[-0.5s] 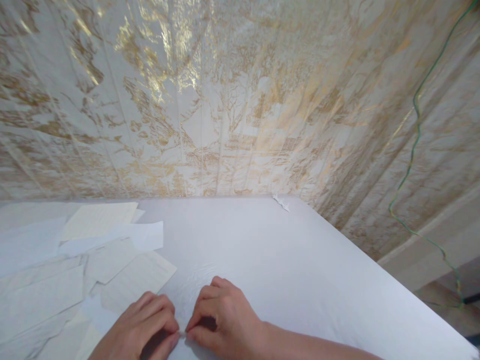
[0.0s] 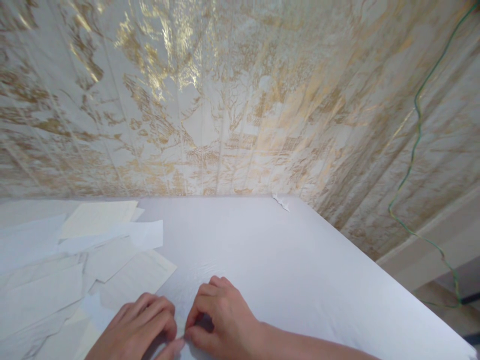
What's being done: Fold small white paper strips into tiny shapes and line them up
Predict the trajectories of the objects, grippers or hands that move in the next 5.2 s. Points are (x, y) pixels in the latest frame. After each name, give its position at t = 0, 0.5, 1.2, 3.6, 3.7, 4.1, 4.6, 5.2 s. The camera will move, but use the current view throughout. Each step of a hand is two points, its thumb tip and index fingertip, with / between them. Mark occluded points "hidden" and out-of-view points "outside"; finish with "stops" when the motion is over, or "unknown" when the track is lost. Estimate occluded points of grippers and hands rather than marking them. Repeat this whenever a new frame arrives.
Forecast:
small folded white paper: (181, 335) (183, 332) (181, 333) (180, 314) (174, 312) (169, 313) (173, 292) (168, 309)
right hand: (184, 338)/(189, 333) (190, 327)/(190, 325) (190, 348)/(189, 344) (186, 316)/(189, 315) (185, 311)/(186, 313) (182, 308)/(185, 324) (176, 294)/(179, 315) (177, 310)/(187, 318)

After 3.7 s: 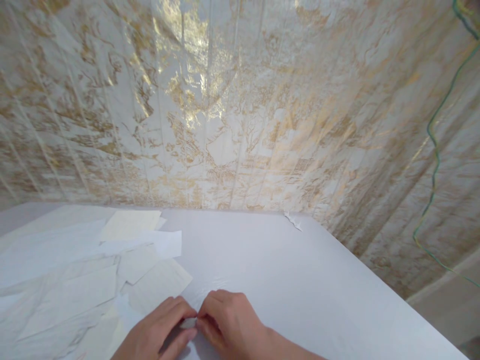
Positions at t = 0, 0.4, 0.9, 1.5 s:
small folded white paper: (190, 323) (187, 322) (191, 302) (186, 318)
left hand: (194, 323)/(192, 333) (191, 307)/(183, 329) (187, 296)/(180, 317) (190, 300)/(184, 317)
right hand: (199, 324)/(200, 326) (197, 320)/(200, 336) (194, 303)/(195, 326) (193, 321)/(200, 331)

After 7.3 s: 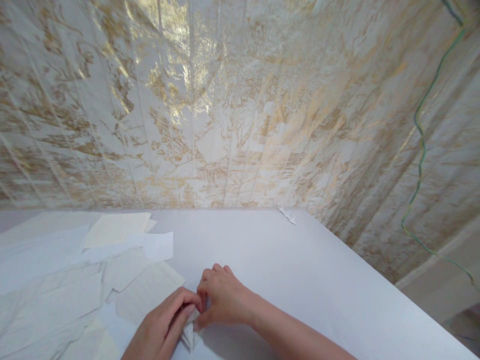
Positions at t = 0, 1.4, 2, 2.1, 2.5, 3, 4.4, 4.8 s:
small folded white paper: (189, 333) (187, 303) (187, 306) (186, 305) (189, 298) stops
left hand: (198, 307)/(200, 319) (200, 302)/(199, 299) (202, 306)/(202, 301) (201, 302)/(203, 299) (195, 298)/(201, 295) (194, 298)/(204, 292) (194, 292)/(197, 302) (195, 293)/(198, 300)
right hand: (192, 327)/(201, 314) (189, 306)/(190, 301) (201, 301)/(182, 313) (199, 299)/(182, 310) (200, 298)/(187, 290) (202, 295)/(194, 297) (187, 287)/(195, 291) (190, 278)/(201, 288)

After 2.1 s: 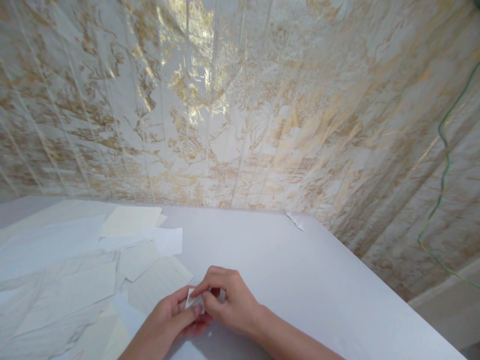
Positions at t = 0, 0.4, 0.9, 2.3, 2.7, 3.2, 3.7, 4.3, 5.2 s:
left hand: (209, 299)/(210, 296) (204, 294)/(208, 292) (203, 294)/(211, 289) (204, 288)/(205, 299) (205, 289)/(206, 297) (203, 289)/(207, 299) (206, 289)/(207, 300) (205, 295)/(207, 307) (209, 299)/(209, 300)
right hand: (207, 296)/(190, 305) (207, 295)/(195, 286) (209, 292)/(202, 293) (197, 283)/(204, 287) (201, 274)/(209, 285) (203, 271)/(206, 285) (201, 277)/(208, 285) (193, 291)/(203, 291) (194, 287)/(205, 292)

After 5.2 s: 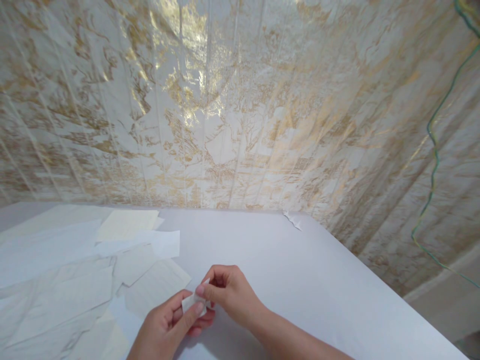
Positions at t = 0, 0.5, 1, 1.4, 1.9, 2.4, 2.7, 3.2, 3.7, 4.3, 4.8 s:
small folded white paper: (194, 304) (201, 296) (204, 290) (205, 306) (209, 314) (209, 316) (208, 315) (209, 314) (205, 313) (199, 316) (197, 317)
left hand: (207, 300)/(207, 302) (205, 303)/(210, 297) (198, 308)/(196, 315) (196, 321)/(202, 319) (204, 326)/(212, 310) (206, 316)/(209, 317) (207, 308)/(207, 318) (208, 304)/(206, 315) (208, 302)/(207, 315) (205, 299)/(203, 311) (202, 302)/(200, 314)
right hand: (192, 289)/(203, 294) (202, 271)/(212, 287) (211, 260)/(209, 275) (213, 290)/(212, 289) (214, 318)/(210, 305) (212, 321)/(208, 308) (221, 302)/(215, 307) (218, 309)/(214, 308) (208, 315)/(210, 306) (203, 319)/(205, 306) (203, 316)/(204, 308)

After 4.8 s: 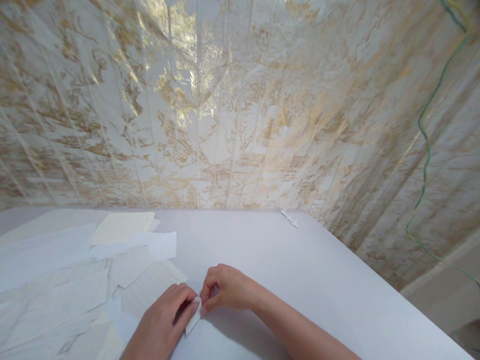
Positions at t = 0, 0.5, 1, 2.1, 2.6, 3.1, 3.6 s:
small folded white paper: (193, 317) (196, 287) (190, 295) (191, 294) (194, 295) (191, 301) (195, 300)
left hand: (198, 302)/(196, 314) (197, 287)/(197, 283) (205, 290)/(204, 302) (205, 287)/(206, 300) (204, 288)/(205, 302) (212, 305)/(210, 311) (206, 298)/(213, 295)
right hand: (199, 316)/(201, 308) (200, 293)/(205, 290) (199, 297)/(196, 297) (201, 291)/(201, 296) (205, 280)/(207, 290) (200, 296)/(197, 301) (204, 293)/(190, 301)

